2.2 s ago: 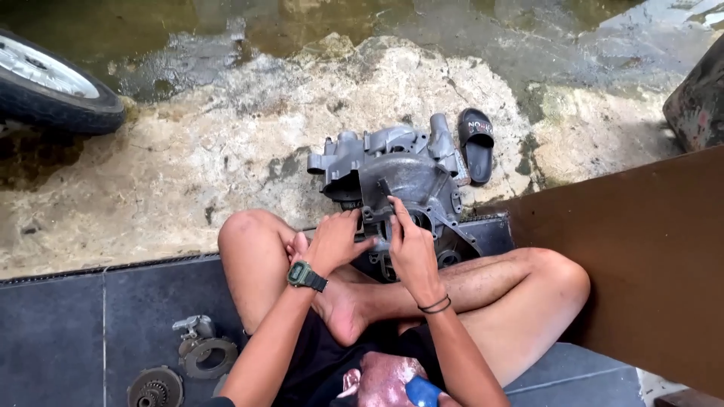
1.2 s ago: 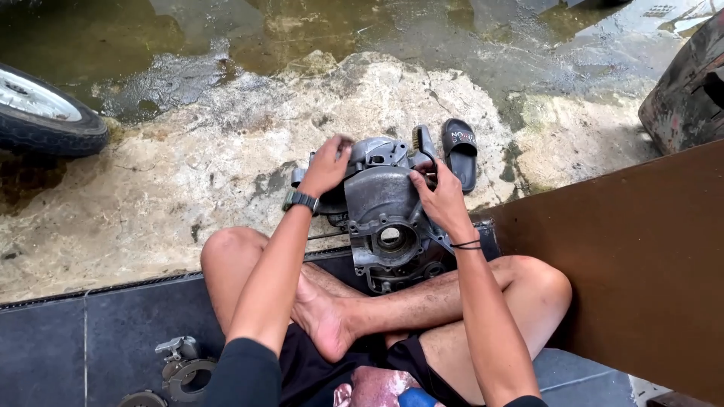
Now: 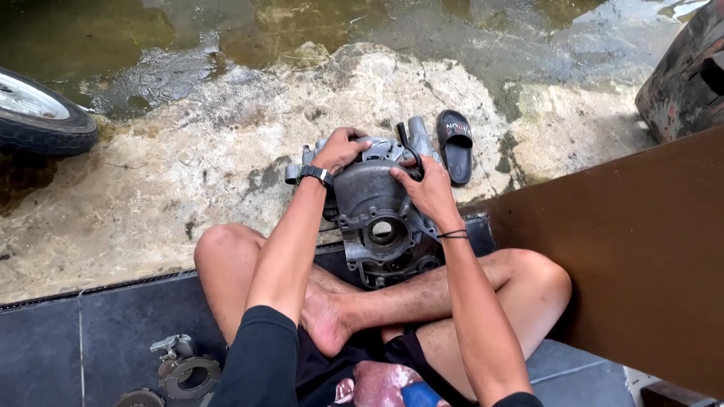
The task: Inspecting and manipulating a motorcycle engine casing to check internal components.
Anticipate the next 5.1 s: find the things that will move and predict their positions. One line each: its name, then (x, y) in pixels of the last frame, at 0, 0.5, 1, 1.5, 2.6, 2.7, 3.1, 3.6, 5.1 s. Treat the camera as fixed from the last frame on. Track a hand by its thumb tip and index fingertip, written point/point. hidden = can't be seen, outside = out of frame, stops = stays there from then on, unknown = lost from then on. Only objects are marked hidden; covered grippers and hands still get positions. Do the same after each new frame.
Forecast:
black-handled wire brush: (412, 151) (409, 152) (410, 157) (414, 161) (443, 201) (444, 212) (433, 235) (437, 240) (433, 254)
grey crankcase half with round bore and long studs: (387, 224) (387, 223) (390, 222) (390, 223) (397, 226) (398, 226) (397, 226) (401, 236) (397, 246)
left hand: (370, 145)/(368, 140) (383, 141)/(381, 134) (381, 145)/(376, 139) (385, 151)/(373, 143) (390, 155)/(381, 140) (388, 156)/(380, 142) (385, 153)/(382, 141) (380, 157)/(379, 143) (383, 166)/(381, 148)
right hand: (393, 170)/(403, 166) (389, 172)/(399, 168) (400, 164)/(403, 168) (402, 167)/(406, 170) (442, 205)/(437, 210) (442, 220)/(438, 219) (430, 237)/(444, 216) (435, 245)/(443, 224) (434, 260)/(447, 236)

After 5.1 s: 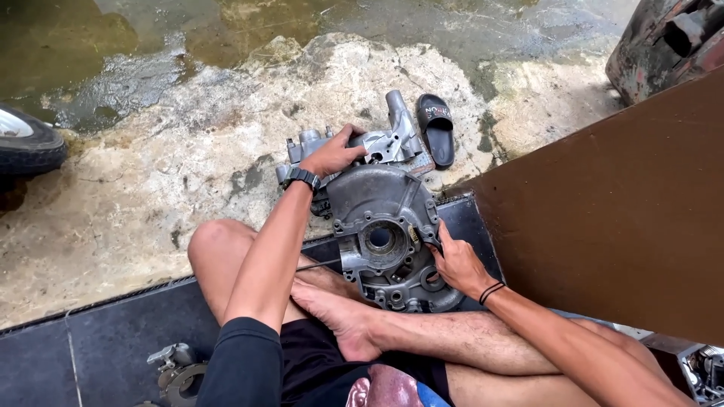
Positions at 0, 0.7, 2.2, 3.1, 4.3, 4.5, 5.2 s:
black-handled wire brush: (428, 241) (428, 242) (434, 238) (439, 230) (426, 217) (425, 211) (416, 207)
grey crankcase half with round bore and long studs: (390, 236) (391, 236) (397, 239) (397, 229) (388, 225) (389, 222) (383, 222)
left hand: (370, 156)/(366, 139) (372, 163)/(366, 143) (374, 158)/(366, 143) (355, 132)/(360, 135) (376, 152)/(363, 145) stops
right hand: (429, 247)/(439, 222) (431, 249)/(441, 223) (430, 242)/(436, 218) (437, 234)/(442, 214) (425, 222)/(428, 199) (427, 216)/(430, 196) (419, 211)/(416, 188)

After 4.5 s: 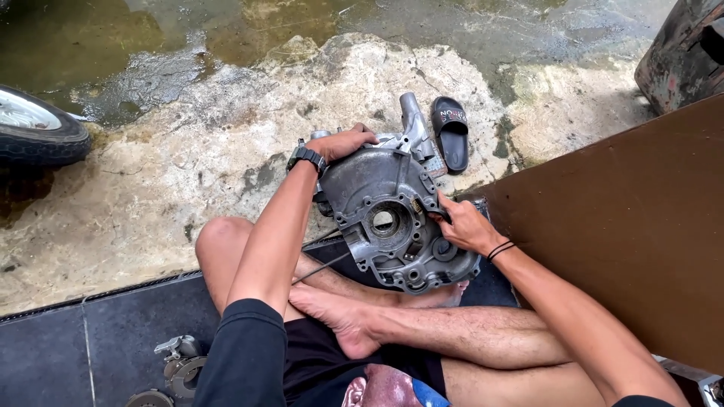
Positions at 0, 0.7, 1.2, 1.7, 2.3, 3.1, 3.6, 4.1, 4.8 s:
black-handled wire brush: (432, 210) (423, 206) (422, 214) (419, 212) (426, 218) (417, 181) (400, 183) (387, 195) (380, 199)
silver crankcase half with tubular arm: (366, 146) (366, 148) (362, 149) (359, 146) (362, 150) (355, 150) stops
left hand: (382, 143)/(371, 143) (384, 148)/(371, 137) (385, 140)/(373, 139) (374, 139)/(374, 134) (378, 128)/(368, 140) (357, 119)/(371, 135) (322, 170)/(315, 169) (331, 270)/(321, 238) (342, 264)/(323, 242)
right hand: (433, 215)/(437, 195) (426, 209)/(424, 187) (431, 220)/(427, 192) (431, 220)/(430, 199) (438, 225)/(437, 219) (421, 189)/(425, 188) (407, 190)/(405, 185) (389, 205)/(389, 193) (380, 205)/(377, 196)

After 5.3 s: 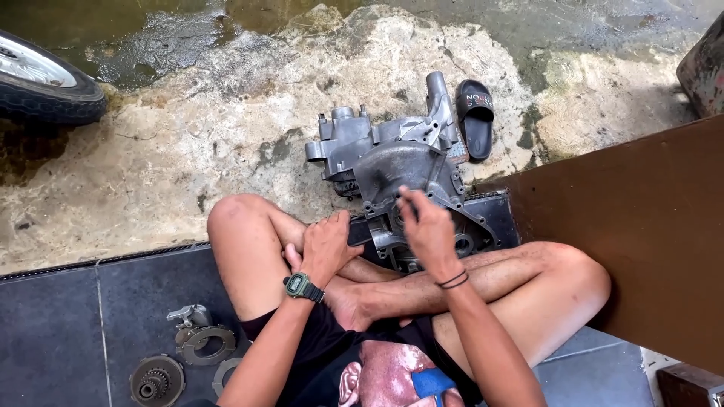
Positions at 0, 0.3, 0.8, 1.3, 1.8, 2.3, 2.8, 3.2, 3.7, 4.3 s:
black-handled wire brush: (405, 198) (436, 164) (421, 171) (446, 152) (417, 170) (430, 162) (441, 149) (439, 151) (414, 164) (420, 177)
right hand: (401, 203)/(398, 194) (441, 169)/(440, 169) (394, 172)/(408, 169) (416, 159)/(434, 156) (389, 181)/(401, 175) (400, 170)/(420, 164) (404, 160)/(424, 154) (406, 157)/(419, 153) (384, 167)/(392, 165) (391, 186)/(398, 181)

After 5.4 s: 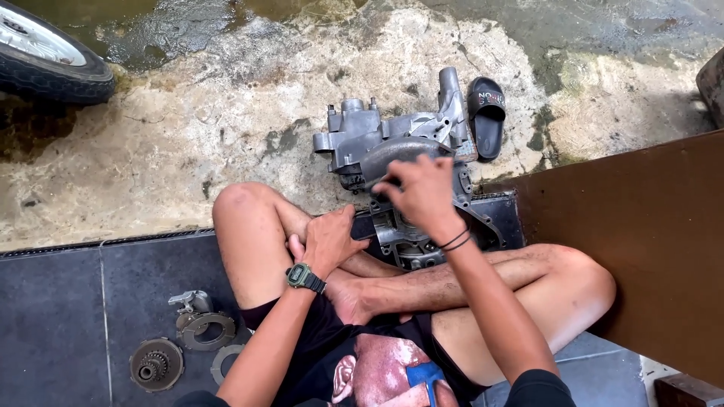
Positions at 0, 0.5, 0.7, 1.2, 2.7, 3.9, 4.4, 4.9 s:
black-handled wire brush: (407, 180) (425, 168) (433, 165) (420, 176) (382, 200) (382, 200) (380, 182) (374, 168)
left hand: (367, 245)/(346, 225) (367, 244)/(346, 226) (368, 244)/(347, 225) (368, 246)/(346, 226) (379, 247)/(358, 213) (380, 229)/(361, 220) stops
right hand: (377, 189)/(390, 182) (398, 180)/(412, 173) (404, 178)/(420, 169) (397, 191)/(412, 180) (376, 202)/(383, 203) (373, 198)/(382, 203) (370, 181)/(378, 185) (363, 164)/(371, 166)

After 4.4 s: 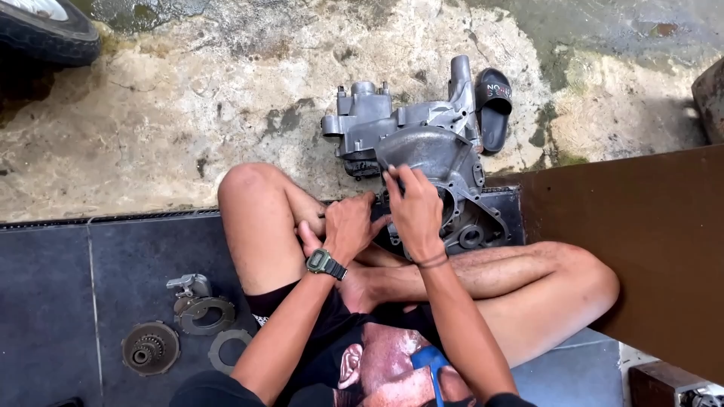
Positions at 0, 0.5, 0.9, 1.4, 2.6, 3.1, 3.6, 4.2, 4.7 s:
black-handled wire brush: (395, 175) (390, 161) (392, 162) (393, 158) (433, 168) (430, 163) (468, 136) (427, 162) (492, 147)
left hand: (387, 220)/(367, 211) (389, 220)/(366, 211) (388, 219)/(366, 210) (389, 222)/(367, 211) (394, 219)/(368, 213) (394, 220)/(363, 218) (393, 207)/(359, 221) (396, 232)/(367, 215) (398, 244)/(368, 215)
right hand: (386, 173)/(392, 178) (380, 156)/(386, 158) (380, 156)/(389, 162) (382, 155)/(389, 162) (420, 159)/(426, 165) (397, 176)/(409, 169) (416, 146)/(437, 137) (390, 174)/(414, 164) (451, 139)/(470, 142)

